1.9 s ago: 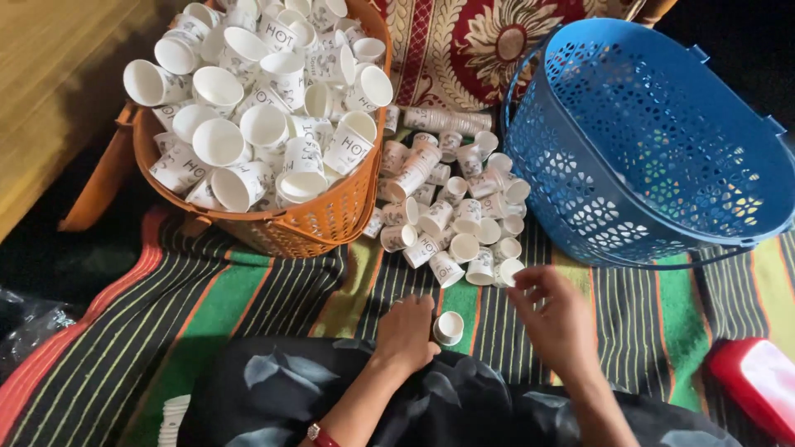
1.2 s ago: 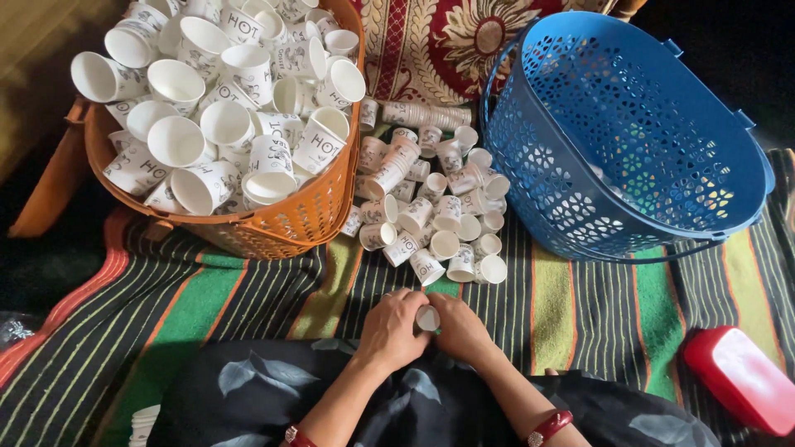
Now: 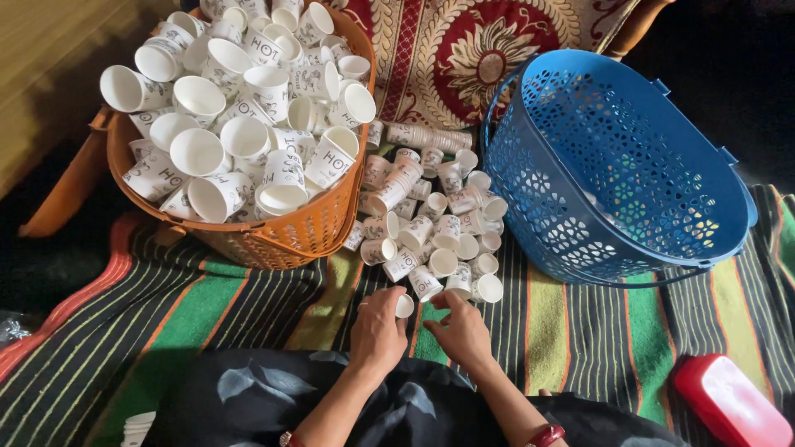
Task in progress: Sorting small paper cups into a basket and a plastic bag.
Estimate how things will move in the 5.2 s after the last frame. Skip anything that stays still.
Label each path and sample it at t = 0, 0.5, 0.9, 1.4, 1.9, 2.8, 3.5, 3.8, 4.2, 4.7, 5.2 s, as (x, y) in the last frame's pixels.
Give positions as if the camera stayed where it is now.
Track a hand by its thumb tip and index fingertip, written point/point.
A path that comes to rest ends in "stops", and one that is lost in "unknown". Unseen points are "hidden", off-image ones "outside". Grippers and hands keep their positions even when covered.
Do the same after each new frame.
stack of small white paper cups: (402, 307) (401, 308) (400, 308) (400, 306) (399, 309) (400, 293) (396, 288) (395, 287) (395, 287) (389, 295) (388, 293)
small white printed paper cup: (425, 283) (425, 283) (425, 283) (425, 283) (421, 288) (420, 275) (424, 288) (433, 279) (421, 269) (397, 278) (396, 279)
left hand: (404, 320)/(401, 290) (401, 321)/(399, 291) (399, 321)/(398, 291) (399, 320)/(398, 290) (396, 322)/(397, 292) (397, 306)/(396, 275) (390, 301)/(393, 273) (391, 300)/(389, 269) (397, 292)/(390, 271) (397, 295)/(391, 274) (392, 291)/(385, 278)
right hand: (425, 326)/(435, 304) (423, 318)/(439, 304) (419, 320)/(426, 301) (417, 325)/(419, 287) (418, 319)/(421, 288) (423, 301)/(424, 277) (425, 305)/(439, 284) (421, 292)/(455, 274) (410, 280)/(432, 259) (383, 292)/(409, 261) (385, 291)/(407, 261)

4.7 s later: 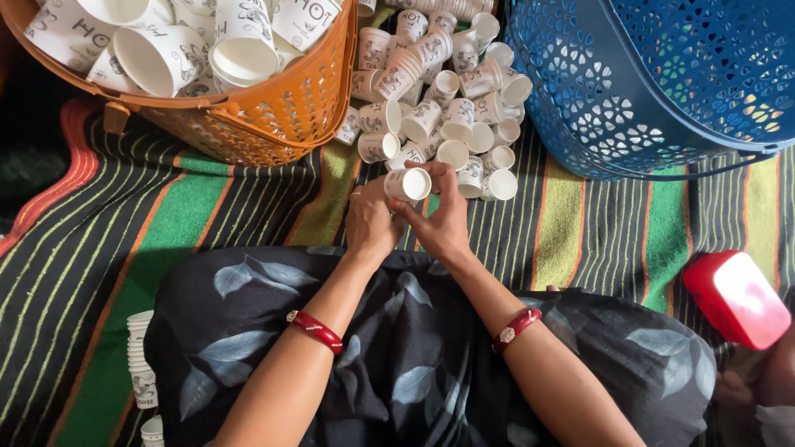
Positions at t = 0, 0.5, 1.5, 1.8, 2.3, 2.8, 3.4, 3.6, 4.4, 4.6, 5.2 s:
stack of small white paper cups: (396, 207) (395, 204) (392, 196) (398, 192) (402, 188) (403, 188) (401, 189) (402, 188) (400, 199) (401, 198) (401, 205)
small white printed paper cup: (499, 185) (499, 185) (499, 185) (499, 185) (499, 185) (490, 183) (482, 182) (484, 171) (407, 178) (407, 175) (401, 181)
left hand: (404, 208)/(399, 185) (399, 204)/(392, 189) (389, 203)/(386, 181) (394, 205)/(387, 176) (407, 203)/(400, 170) (408, 202)/(399, 170) (407, 202)/(400, 171) (406, 202)/(399, 171) (408, 205)/(399, 184) (409, 208)/(400, 184) (380, 197)/(370, 166)
right hand: (390, 202)/(421, 169) (393, 202)/(418, 170) (397, 203)/(418, 172) (396, 207)/(412, 173) (430, 187)/(437, 160) (462, 189)/(474, 152) (487, 196)/(493, 171) (493, 185)/(498, 148) (397, 193)/(425, 160) (399, 190)/(427, 157) (398, 199)/(421, 162)

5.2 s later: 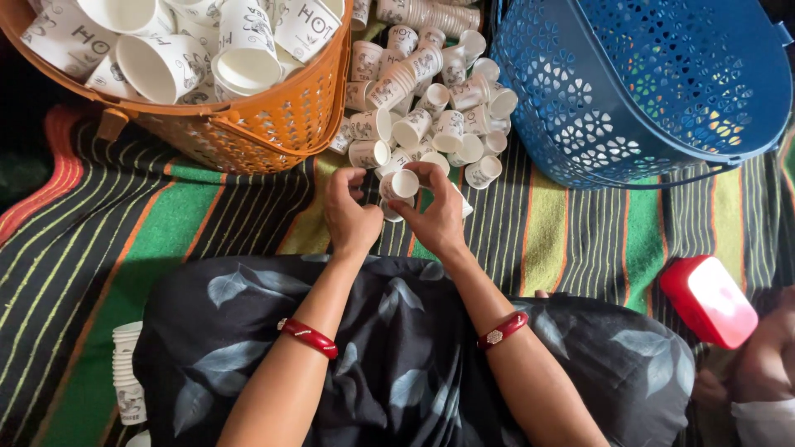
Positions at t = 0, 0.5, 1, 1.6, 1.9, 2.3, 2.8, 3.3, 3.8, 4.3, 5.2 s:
small white printed paper cup: (400, 186) (402, 187) (400, 191) (393, 204) (391, 204) hidden hidden hidden hidden hidden hidden
small white printed paper cup: (462, 205) (462, 205) (462, 205) (462, 205) (462, 205) (430, 195) (429, 196) (403, 181) (381, 194) (378, 203) hidden
left hand: (372, 202)/(361, 172) (366, 203)/(362, 180) (366, 204)/(363, 180) (381, 213)/(376, 185) (383, 215)/(378, 189) (384, 214)/(378, 192) (382, 219)/(379, 194) (380, 221)/(377, 196) (381, 218)/(376, 195) (383, 223)/(377, 195) (384, 216)/(375, 192)
right hand: (390, 204)/(412, 167) (391, 204)/(413, 175) (392, 207)/(412, 179) (386, 219)/(401, 193) (387, 221)/(398, 189) (431, 209)/(449, 182) (427, 216)/(452, 192) (403, 202)/(429, 174) (388, 216)/(410, 183) (386, 222)/(397, 192) (337, 49)/outside

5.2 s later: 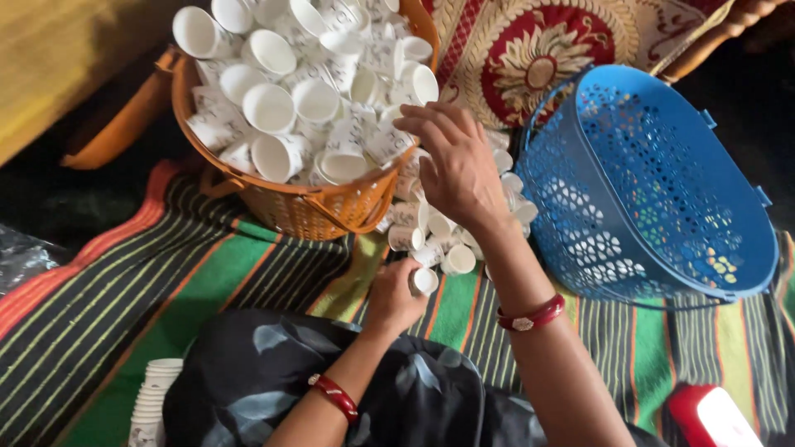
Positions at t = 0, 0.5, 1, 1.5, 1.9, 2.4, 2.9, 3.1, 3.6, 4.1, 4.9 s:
white paper cup printed HOT: (390, 137) (381, 140) (392, 133) (402, 120) (444, 155) (451, 272) (435, 285) (434, 287) (425, 293) (425, 288) hidden
left hand: (422, 289)/(417, 266) (421, 290)/(415, 266) (418, 291)/(414, 268) (419, 290)/(417, 268) (421, 291)/(418, 271) (424, 294)/(420, 276) (418, 304)/(419, 274) (418, 306)/(419, 279) (419, 303)/(418, 280) (429, 299)/(422, 273) (430, 297)/(421, 276)
right hand: (426, 159)/(405, 119) (399, 130)/(359, 119) (394, 149)/(368, 115) (398, 144)/(378, 84) (429, 176)/(445, 129) (446, 288)/(463, 252) (438, 302)/(451, 270) (435, 303)/(448, 271) (427, 309)/(437, 281) (437, 304)/(437, 274) (337, 135)/(391, 123)

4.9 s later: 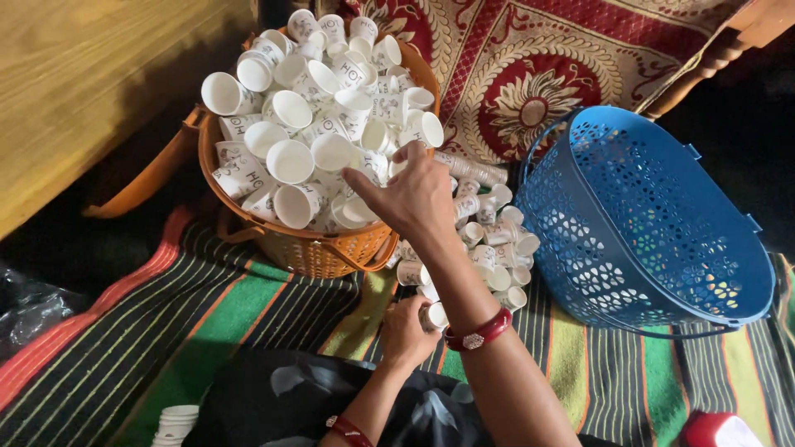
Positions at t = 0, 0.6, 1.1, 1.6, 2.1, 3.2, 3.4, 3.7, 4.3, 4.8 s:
small white printed paper cup: (360, 207) (386, 185) (478, 277) (465, 308) (445, 315) (435, 318) hidden hidden hidden hidden
white paper cup printed HOT: (422, 130) (422, 130) (422, 130) (422, 130) (422, 130) (422, 130) (422, 130) (422, 130) (427, 124) (443, 127)
right hand: (350, 176)/(399, 163) (373, 196)/(412, 165) (468, 292)/(488, 257) (462, 321)/(477, 292) (445, 328)/(456, 299) (435, 334)/(443, 300) (443, 323)/(451, 286) (437, 244)/(451, 217) (427, 129)/(442, 91) (441, 135)/(461, 107)

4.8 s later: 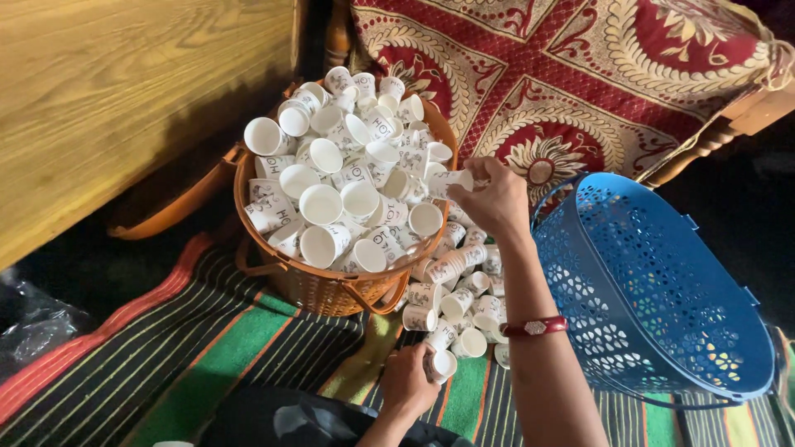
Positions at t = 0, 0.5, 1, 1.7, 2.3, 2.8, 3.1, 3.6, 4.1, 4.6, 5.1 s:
stack of small white paper cups: (440, 365) (439, 367) (431, 375) (424, 378) (431, 377) (430, 374) (432, 371) (434, 368) (436, 373) stops
white paper cup printed HOT: (452, 184) (535, 255) (476, 356) (446, 366) (434, 372) hidden hidden hidden hidden hidden hidden
small white printed paper cup: (425, 220) (425, 220) (425, 220) (425, 220) (425, 220) (425, 220) (425, 220) (410, 218) (416, 219) (460, 235) (487, 355)
left hand: (437, 379)/(430, 354) (437, 383)/(431, 355) (433, 389)/(429, 361) (426, 392)/(425, 363) (426, 392)/(427, 362) (431, 389)/(426, 359) (430, 386)/(425, 357) (432, 383)/(423, 355) (437, 387)/(425, 358) (438, 387)/(428, 361) (434, 395)/(427, 365)
right hand: (450, 192)/(470, 167) (521, 276)/(538, 246) (465, 372)/(479, 337) (443, 386)/(451, 348) (434, 389)/(438, 358) (457, 382)/(450, 346) (433, 297)/(440, 274) (394, 231)/(413, 194) (397, 231)/(423, 204) (461, 258)/(484, 237) (477, 372)/(484, 339)

